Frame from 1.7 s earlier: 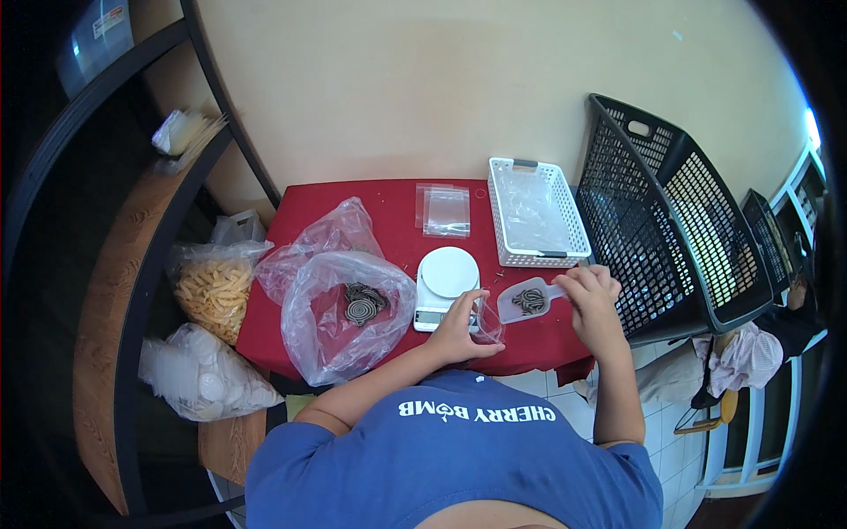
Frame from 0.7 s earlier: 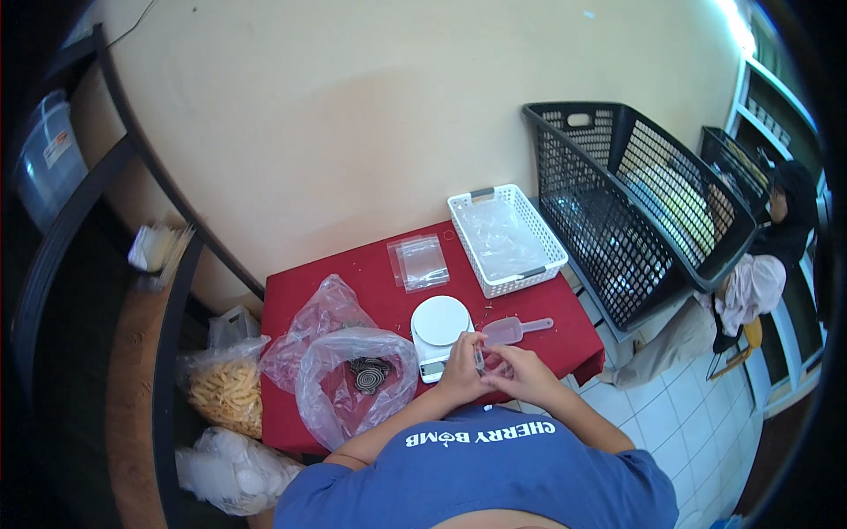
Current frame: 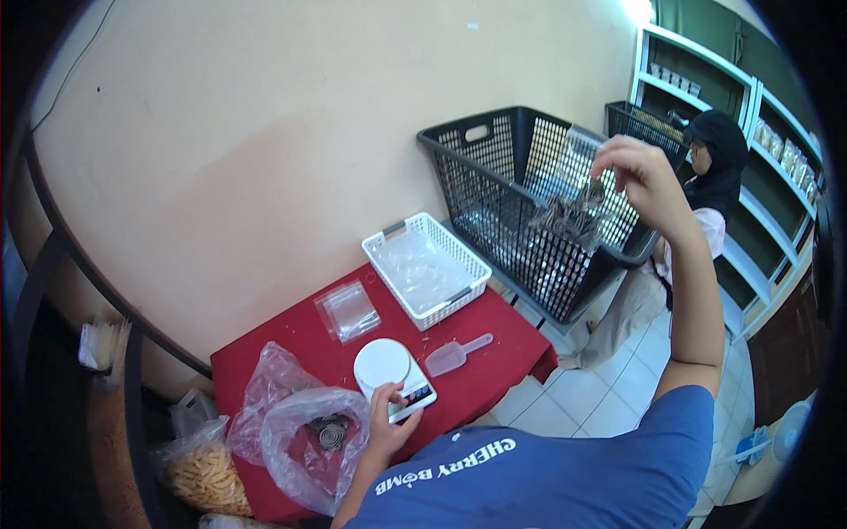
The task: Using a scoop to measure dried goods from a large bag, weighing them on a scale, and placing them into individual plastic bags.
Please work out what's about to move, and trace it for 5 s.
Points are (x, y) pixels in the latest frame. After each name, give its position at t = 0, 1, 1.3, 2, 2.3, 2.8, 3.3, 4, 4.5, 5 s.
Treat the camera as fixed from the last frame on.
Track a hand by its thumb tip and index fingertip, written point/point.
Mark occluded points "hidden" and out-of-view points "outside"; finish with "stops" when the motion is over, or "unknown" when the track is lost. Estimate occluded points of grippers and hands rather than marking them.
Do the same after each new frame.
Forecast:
small clear plastic pouch: (572, 196) hidden hidden (583, 243) (583, 243) (583, 243) (583, 243) (583, 243) (583, 243) hidden
small clear plastic pouch: (349, 312) (349, 312) (349, 312) (349, 312) (349, 312) (349, 312) (349, 312) (350, 309) (352, 303) (456, 364)
crumpled clear plastic wrapper: (423, 268) (423, 268) (423, 268) (423, 268) (416, 260) (409, 251) (427, 264) stops
left hand: (420, 411)/(401, 387) (417, 408)/(411, 392) (390, 359)/(391, 345) (451, 279)/(433, 255) (454, 292)/(446, 273) (399, 240)/(400, 229) (435, 261)/(454, 245) (369, 322)/(367, 317) (333, 286)/(332, 295) (432, 351)/(426, 342)
right hand: (626, 181)/(601, 173) (564, 221)/(551, 222) (589, 176)/(572, 156) (487, 360)/(479, 341) (489, 359)/(482, 342) (489, 360)/(482, 342) (490, 360)/(482, 343) (488, 361)/(481, 344) (494, 352)/(492, 330) (479, 348)/(459, 339)

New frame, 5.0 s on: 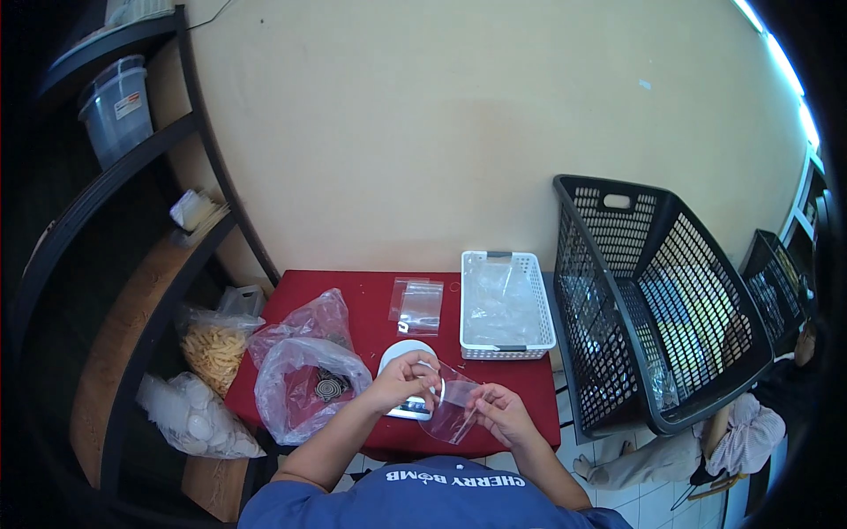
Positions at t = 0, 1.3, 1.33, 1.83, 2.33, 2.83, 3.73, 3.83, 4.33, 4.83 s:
small clear plastic pouch: (449, 403) (393, 368) (394, 369) (388, 385) (372, 394) (372, 397) (380, 399) (381, 396) (364, 390) (379, 395)
left hand: (435, 379)/(439, 369) (407, 395)/(409, 385) (407, 394)/(410, 385) (403, 401)/(402, 400) (387, 408)/(387, 406) (390, 414)/(386, 420) (383, 406)/(380, 415) (379, 404)/(375, 412) (373, 413)/(360, 416) (356, 357)/(372, 362)
right hand: (481, 404)/(472, 386) (414, 390)/(411, 382) (413, 392)/(409, 382) (395, 411)/(400, 390) (390, 417)/(384, 396) (387, 414)/(391, 413) (395, 430)/(387, 425) (391, 430)/(382, 426) (385, 418)/(376, 404) (391, 411)/(373, 388)

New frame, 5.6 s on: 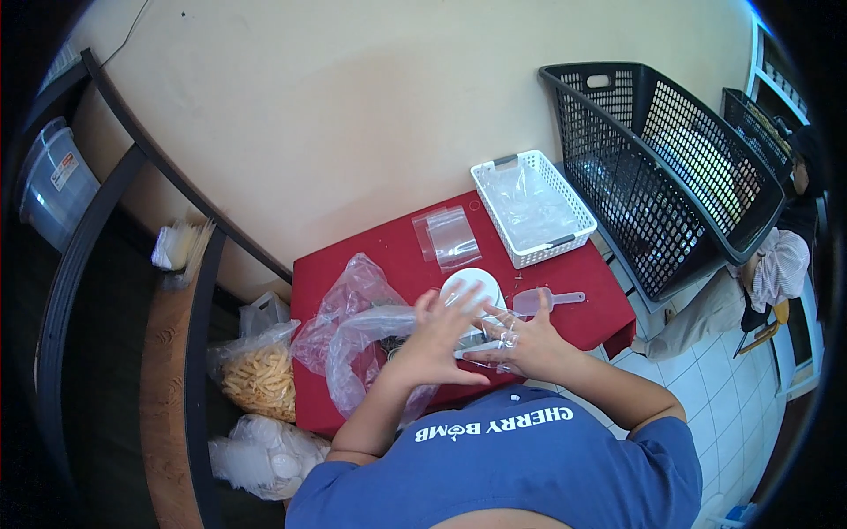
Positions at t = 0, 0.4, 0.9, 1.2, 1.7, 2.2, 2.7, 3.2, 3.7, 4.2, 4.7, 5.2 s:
translucent plastic scoop: (535, 302) (535, 302) (534, 300) (538, 294) (424, 355) (414, 339) (410, 352) (423, 335) (377, 307) (404, 328) (400, 340) (387, 346)
small clear plastic pouch: (484, 331) (483, 329) (484, 290) (514, 295) (308, 373) (353, 419) (359, 396) (325, 388) (375, 344) (389, 344) (394, 350) (395, 358)
large clear bag of dark spiral snacks: (368, 345) (368, 345) (368, 345) (368, 345) (368, 345) (379, 352) (383, 335) (363, 347) stops
left hand: (488, 377)/(488, 305) (507, 358)/(490, 299) (512, 300)/(507, 269) (543, 302)/(532, 270) (331, 368)/(314, 355) (352, 407)/(362, 390) (361, 380)/(374, 365) (334, 394)/(318, 360) (393, 349)/(348, 321) (410, 352)/(368, 321) (415, 365)/(397, 328) (416, 364)/(397, 321)
right hand: (498, 363)/(472, 355) (545, 322)/(533, 297) (557, 308)/(555, 295) (562, 305)/(560, 295) (465, 368)/(452, 356) (440, 365)/(430, 346) (427, 373)/(421, 362) (455, 337)/(447, 332) (410, 317)/(398, 308) (448, 319)/(434, 319) (401, 311)/(411, 306) (377, 316)/(378, 308)

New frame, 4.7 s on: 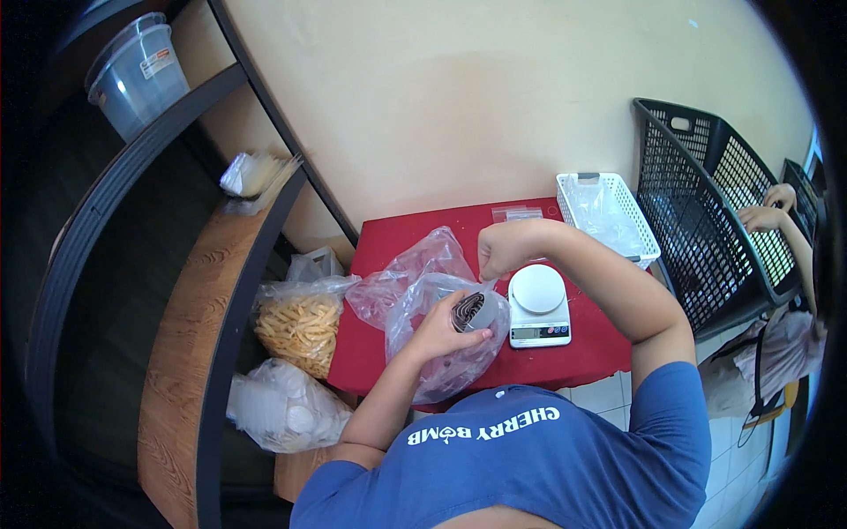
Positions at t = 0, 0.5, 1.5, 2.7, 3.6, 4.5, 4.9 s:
translucent plastic scoop: (479, 309) (474, 308) (512, 252) (606, 312) (597, 304) (451, 281) (447, 285)
small clear plastic pouch: (463, 321) (461, 330) (470, 297) (568, 283) (554, 290) stops
large clear bag of dark spiral snacks: (429, 317) (429, 317) (429, 317) (429, 317) (429, 317) (417, 293) (412, 298)
left hand: (487, 337)/(473, 300) (485, 337)/(476, 293) (499, 299)/(466, 260) (584, 299)/(578, 268) (386, 300)/(387, 288) (442, 315)/(440, 298) (430, 325)/(427, 306)
right hand: (490, 281)/(499, 279) (476, 276)/(475, 270) (544, 246)/(553, 252) (623, 327)/(618, 330) (608, 330)/(609, 325) (458, 310)/(459, 290) (455, 320)/(454, 308)

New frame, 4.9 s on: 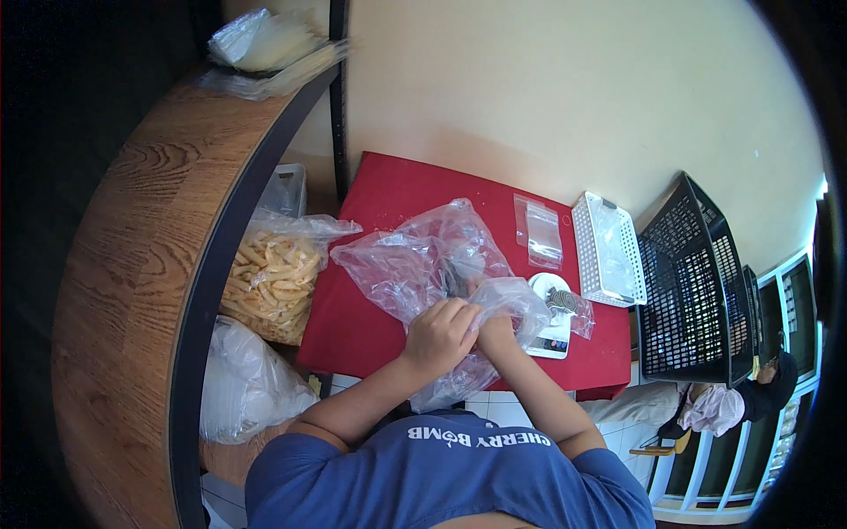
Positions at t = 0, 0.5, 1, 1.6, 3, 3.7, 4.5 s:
translucent plastic scoop: (463, 268) (469, 300) (475, 331) (464, 333) (470, 312) (462, 306) (522, 354)
large clear bag of dark spiral snacks: (450, 288) (444, 295) (464, 317) (461, 319) (451, 306) stops
left hand: (473, 329)/(478, 308) (470, 329)/(475, 311) (415, 322)/(390, 290) (413, 325)/(420, 324) (392, 287)/(398, 279) (347, 311)/(343, 297) (441, 345)/(442, 340)
right hand: (465, 311)/(464, 297) (478, 319)/(479, 311) (502, 349)/(497, 320) (488, 355)/(487, 325) (490, 325)/(483, 313) (473, 318)/(471, 316) (559, 362)/(551, 350)

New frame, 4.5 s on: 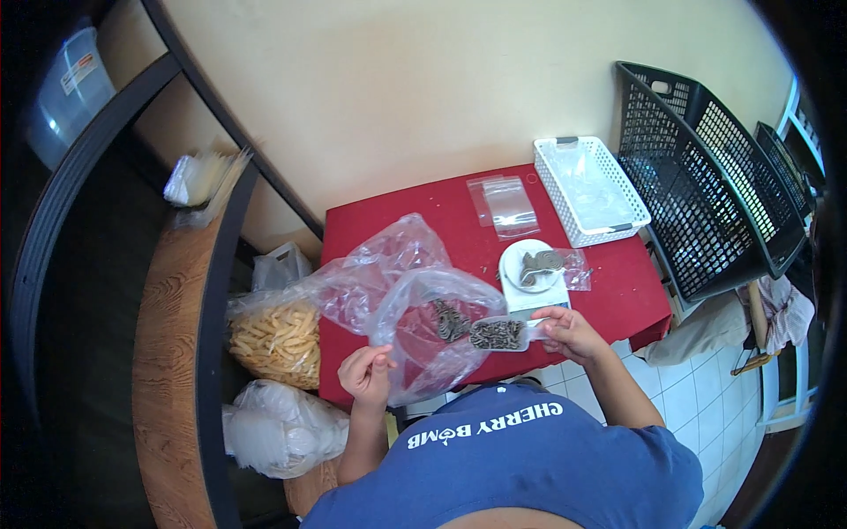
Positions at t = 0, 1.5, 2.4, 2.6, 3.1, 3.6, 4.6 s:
translucent plastic scoop: (500, 335) (636, 291) (641, 285) (643, 274) (637, 273) (629, 282) (629, 278)
small clear plastic pouch: (552, 266) (615, 300) (610, 300) (598, 304) (576, 275) (566, 257) (557, 260)
left hand: (380, 352)/(387, 348) (626, 317)/(620, 272) (619, 313)/(611, 274) (615, 308)/(589, 275) (592, 287)/(567, 244) (571, 278)/(553, 212) (561, 283)/(553, 235)
right hand: (544, 329)/(533, 319) (665, 277)/(658, 263) (673, 278)/(661, 265) (677, 269)/(665, 257) (667, 277)/(660, 265) (659, 284)/(652, 274) (661, 280)/(654, 270)

